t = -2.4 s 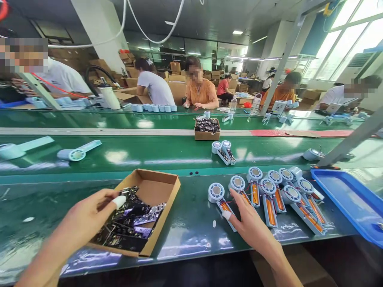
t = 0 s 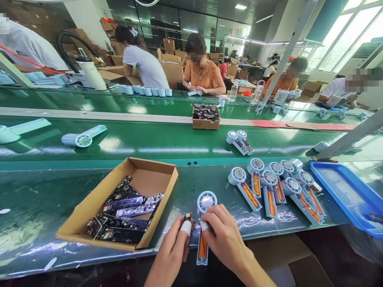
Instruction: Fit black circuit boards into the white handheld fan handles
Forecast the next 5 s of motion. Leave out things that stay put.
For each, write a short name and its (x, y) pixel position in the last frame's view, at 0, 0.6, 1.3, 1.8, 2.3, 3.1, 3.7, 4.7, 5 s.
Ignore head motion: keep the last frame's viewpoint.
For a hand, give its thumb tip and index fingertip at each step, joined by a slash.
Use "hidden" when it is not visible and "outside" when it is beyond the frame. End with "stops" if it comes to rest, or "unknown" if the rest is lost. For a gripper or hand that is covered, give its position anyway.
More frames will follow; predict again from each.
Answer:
black circuit board: (186, 223) (192, 223) (194, 225) (186, 221) (184, 223) (183, 234) (188, 228) (184, 229) (189, 227)
left hand: (188, 222)/(190, 218) (188, 231)/(197, 223) (191, 225)/(199, 233) (181, 226)/(185, 211) (180, 232)/(197, 217) (185, 233)/(189, 221) (184, 231)/(195, 221) (180, 240)/(201, 219) (183, 236)/(194, 213)
right hand: (208, 220)/(200, 224) (204, 218)/(199, 231) (205, 216)/(196, 221) (218, 231)/(205, 225) (201, 233)/(194, 239) (203, 218)/(197, 225) (201, 217)/(191, 219) (205, 216)/(204, 210) (201, 219)/(198, 211)

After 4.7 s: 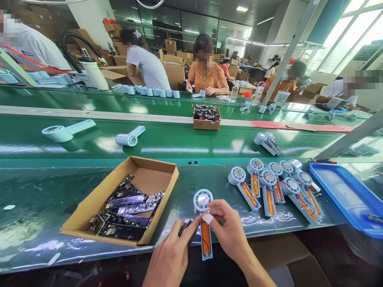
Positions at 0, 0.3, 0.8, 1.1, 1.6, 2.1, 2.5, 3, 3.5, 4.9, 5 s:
pale blue handheld fan body: (205, 219) (203, 220) (202, 219) (200, 220) (199, 221) (201, 223) (194, 230) (192, 227) (190, 220) (197, 217) (198, 217)
black circuit board: (185, 227) (190, 225) (188, 225) (190, 222) (193, 223) (196, 225) (213, 241) (219, 233) (217, 220) (208, 228) (209, 226)
left hand: (181, 238)/(202, 218) (183, 234)/(195, 212) (187, 231)/(193, 217) (187, 233)/(194, 218) (189, 228)/(200, 215) (193, 235)/(202, 217) (195, 216)/(199, 229) (201, 220)/(201, 210) (195, 216)/(192, 208) (195, 214)/(194, 206) (195, 214)/(194, 205)
right hand: (206, 215)/(204, 209) (201, 217)/(199, 210) (206, 218)/(197, 218) (208, 220)/(197, 220) (203, 217)/(194, 214) (199, 219)/(196, 218) (202, 221)/(207, 224) (211, 214)/(212, 219) (209, 222)/(213, 209) (210, 236)/(206, 218) (211, 236)/(208, 216)

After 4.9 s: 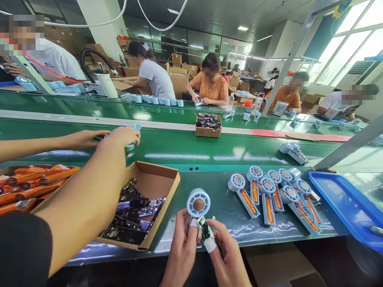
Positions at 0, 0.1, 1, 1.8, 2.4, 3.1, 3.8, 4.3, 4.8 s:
pale blue handheld fan body: (197, 218) (198, 219) (195, 212) (199, 191) (203, 188) stops
black circuit board: (206, 232) (208, 231) (196, 227) (202, 199) (188, 199) stops
pale blue handheld fan body: (242, 194) (242, 194) (242, 194) (242, 194) (244, 194) (242, 194) (227, 221) stops
black circuit board: hidden hidden hidden hidden (123, 179) (223, 221) (196, 224) (214, 223) (217, 224)
left hand: (195, 220)/(194, 212) (195, 220)/(194, 211) (188, 216)/(188, 207) (160, 204)/(171, 202) (122, 182)/(125, 182) (233, 222)/(226, 217) (200, 228)/(203, 220) (214, 226)/(217, 235) (212, 231)/(218, 231)
right hand: (209, 241)/(205, 223) (209, 242)/(207, 222) (201, 245)/(195, 210) (210, 209)/(206, 188) (250, 204)/(243, 195) (244, 194)/(238, 193) (232, 221)/(222, 219) (232, 223)/(224, 223) (230, 223)/(223, 226)

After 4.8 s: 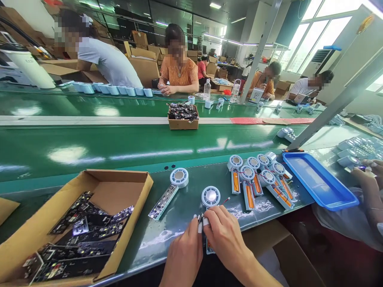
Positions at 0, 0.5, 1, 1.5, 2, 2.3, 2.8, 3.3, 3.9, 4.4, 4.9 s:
black circuit board: (199, 221) (198, 221) (194, 220) (191, 224) (193, 221) (190, 226) (191, 231) (193, 223) (190, 223) (192, 221) (188, 230)
left hand: (195, 229)/(202, 227) (191, 228)/(201, 231) (190, 227)/(196, 216) (187, 228)/(190, 214) (193, 224)/(198, 221) (195, 222)/(199, 218) (193, 229)/(198, 218) (192, 227)/(202, 221) (187, 228)/(197, 209) (186, 228)/(198, 209) (188, 228)/(196, 218)
right hand: (212, 218)/(204, 223) (208, 216)/(200, 218) (226, 202)/(223, 197) (205, 209)/(201, 213) (207, 219)/(195, 209) (205, 218)/(196, 223) (209, 215)/(201, 220) (205, 214)/(196, 218) (218, 216)/(209, 216) (203, 213)/(199, 213) (207, 218)/(199, 219)

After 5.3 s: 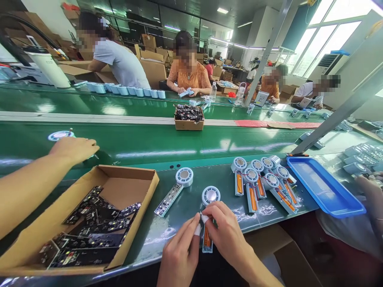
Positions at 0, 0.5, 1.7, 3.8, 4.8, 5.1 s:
black circuit board: (169, 199) (169, 199) (169, 199) (169, 199) (169, 199) (177, 189)
pale blue handheld fan body: (209, 214) (210, 216) (196, 222) (198, 215) (204, 208) (214, 186)
black circuit board: (199, 218) (198, 222) (226, 218) (205, 225) (206, 213) (216, 192)
left hand: (194, 229)/(202, 217) (194, 226)/(205, 220) (198, 217)/(196, 213) unknown
right hand: (208, 216)/(201, 220) (203, 215)/(198, 219) (219, 216)/(218, 206) (210, 236)/(208, 211) (211, 226)/(208, 201) (216, 200)/(219, 183)

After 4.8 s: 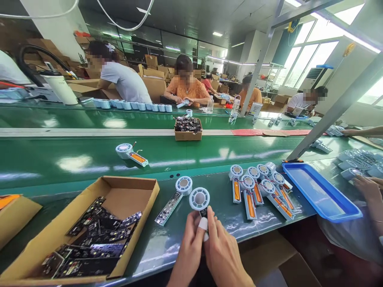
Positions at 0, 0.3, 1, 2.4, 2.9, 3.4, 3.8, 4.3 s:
pale blue handheld fan body: (176, 197) (180, 194) (193, 165) (223, 151) stops
black circuit board: (169, 207) (177, 198) (196, 169) (226, 155) stops
pale blue handheld fan body: (202, 213) (212, 192) (200, 161) (229, 148) stops
black circuit board: (204, 218) (214, 199) (201, 167) (231, 153) stops
pale blue handheld fan body: (132, 155) (132, 155) (132, 155) (208, 190) (202, 205) (196, 203) stops
pale blue handheld fan body: (236, 180) (236, 180) (236, 180) (236, 180) (231, 186) (212, 197) stops
black circuit board: hidden hidden hidden hidden hidden hidden (131, 212) (139, 204)
left hand: (204, 218)/(205, 212) (176, 203)/(178, 198) (186, 216)/(190, 205) unknown
right hand: (210, 235)/(207, 208) (214, 209)/(217, 192) (197, 174)/(204, 164) (207, 208)/(206, 207) (232, 208)/(224, 203) (206, 222)/(205, 210) (224, 216)/(230, 233) (204, 208)/(196, 210)

